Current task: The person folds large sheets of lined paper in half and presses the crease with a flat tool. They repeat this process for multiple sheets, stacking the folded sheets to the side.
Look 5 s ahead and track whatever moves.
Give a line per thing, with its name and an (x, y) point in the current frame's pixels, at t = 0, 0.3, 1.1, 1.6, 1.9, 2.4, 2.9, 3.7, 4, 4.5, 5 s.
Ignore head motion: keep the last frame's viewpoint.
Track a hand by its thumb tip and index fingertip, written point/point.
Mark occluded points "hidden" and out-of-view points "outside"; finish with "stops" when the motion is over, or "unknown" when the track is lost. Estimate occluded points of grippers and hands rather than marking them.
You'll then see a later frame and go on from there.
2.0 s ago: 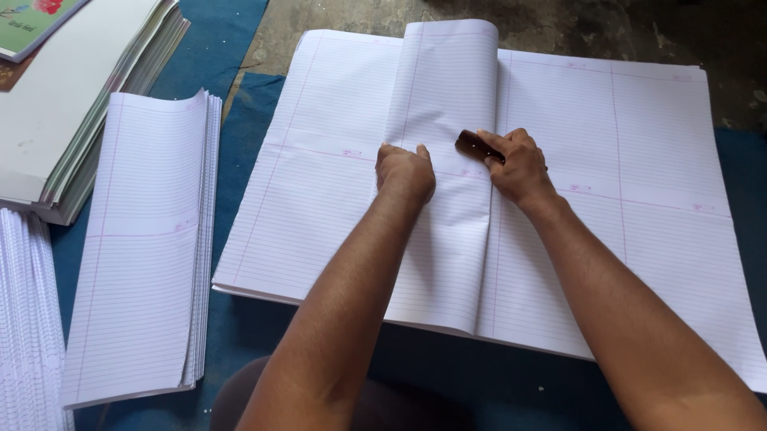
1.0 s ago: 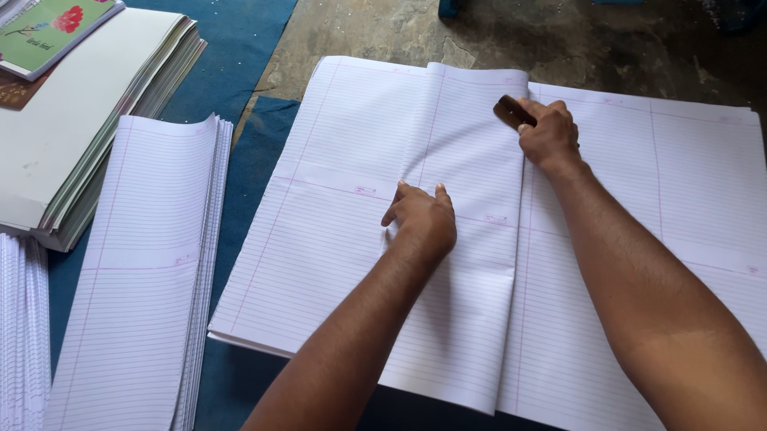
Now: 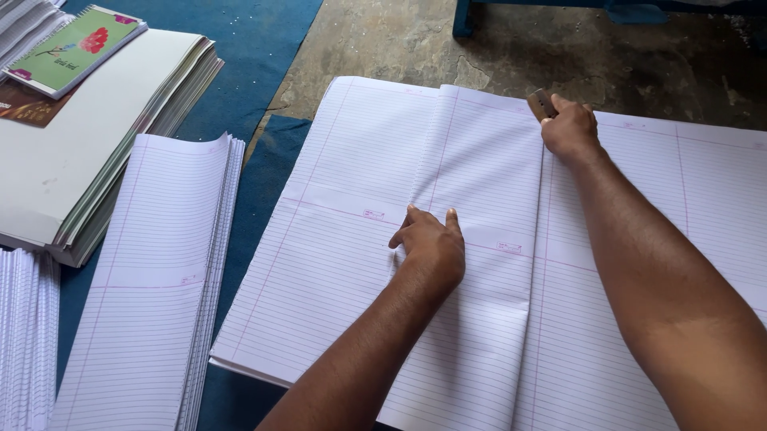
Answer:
dark brown flat creasing tool: (546, 109) (546, 129) (538, 202) (538, 261) (547, 291) (539, 331) (535, 381) outside outside outside outside
folded lined paper sheets: (479, 245) (478, 245) (475, 245) (474, 252) (481, 257) (477, 259) (477, 258) (480, 266) (480, 272) (484, 274) (479, 259)
left hand: (433, 276)/(449, 210) (433, 269)/(448, 209) (430, 295)/(458, 243) (431, 302)/(443, 271) (437, 309)/(440, 280) (432, 347)/(448, 259) (430, 342)/(433, 254) (436, 335)/(418, 297) (435, 341)/(412, 313) (436, 339)/(405, 314) (436, 336)/(406, 312)
right hand: (545, 124)/(559, 95) (543, 142)/(552, 110) (530, 203)/(530, 171) (529, 251)/(525, 215) (538, 275)/(529, 237) (531, 307)/(519, 267) (531, 351)/(516, 308) outside/(506, 398) outside outside (717, 406)/(692, 351)

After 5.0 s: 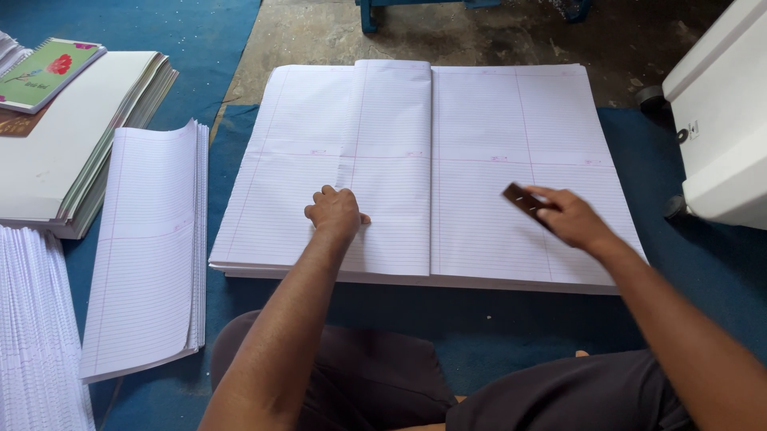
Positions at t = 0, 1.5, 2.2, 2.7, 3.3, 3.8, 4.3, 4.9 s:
dark brown flat creasing tool: (531, 205) (652, 262) stops
folded lined paper sheets: (388, 159) (388, 159) (388, 158) (396, 156) (472, 154) (435, 153) (418, 164) (413, 167)
left hand: (370, 218)/(347, 209) (400, 222)/(393, 219) (427, 208)/(409, 176) (417, 174)/(418, 175) (468, 115)/(467, 122) (410, 154)/(411, 144) (380, 201)/(368, 196) (376, 206)/(357, 192)
right hand: (540, 215)/(524, 189) (645, 230)/(653, 222) (571, 215)/(572, 205) (548, 217)/(546, 204) (521, 200)/(510, 219) (487, 224)/(480, 224) (466, 240)/(470, 234) (441, 229)/(447, 219)

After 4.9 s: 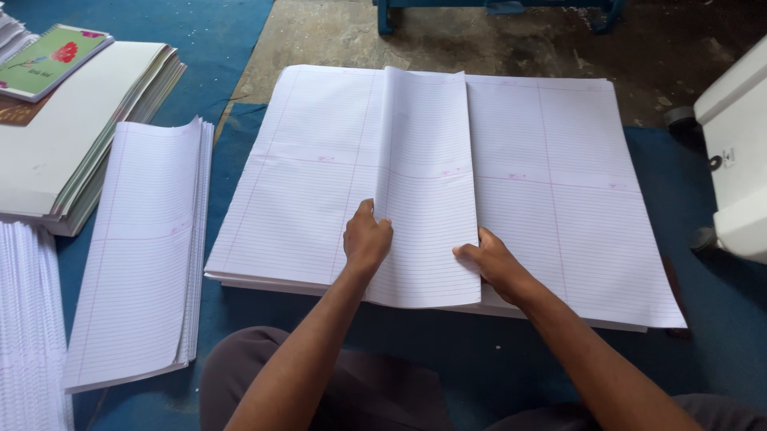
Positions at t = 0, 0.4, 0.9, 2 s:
folded lined paper sheets: (427, 182) (387, 172) (274, 153) (130, 235)
left hand: (387, 221)/(367, 204) (347, 206)/(333, 186) (235, 190)/(218, 167) (90, 287)/(69, 270)
right hand: (454, 249)/(460, 236) (408, 237)/(416, 219) (298, 218)/(311, 204) (154, 306)/(177, 279)

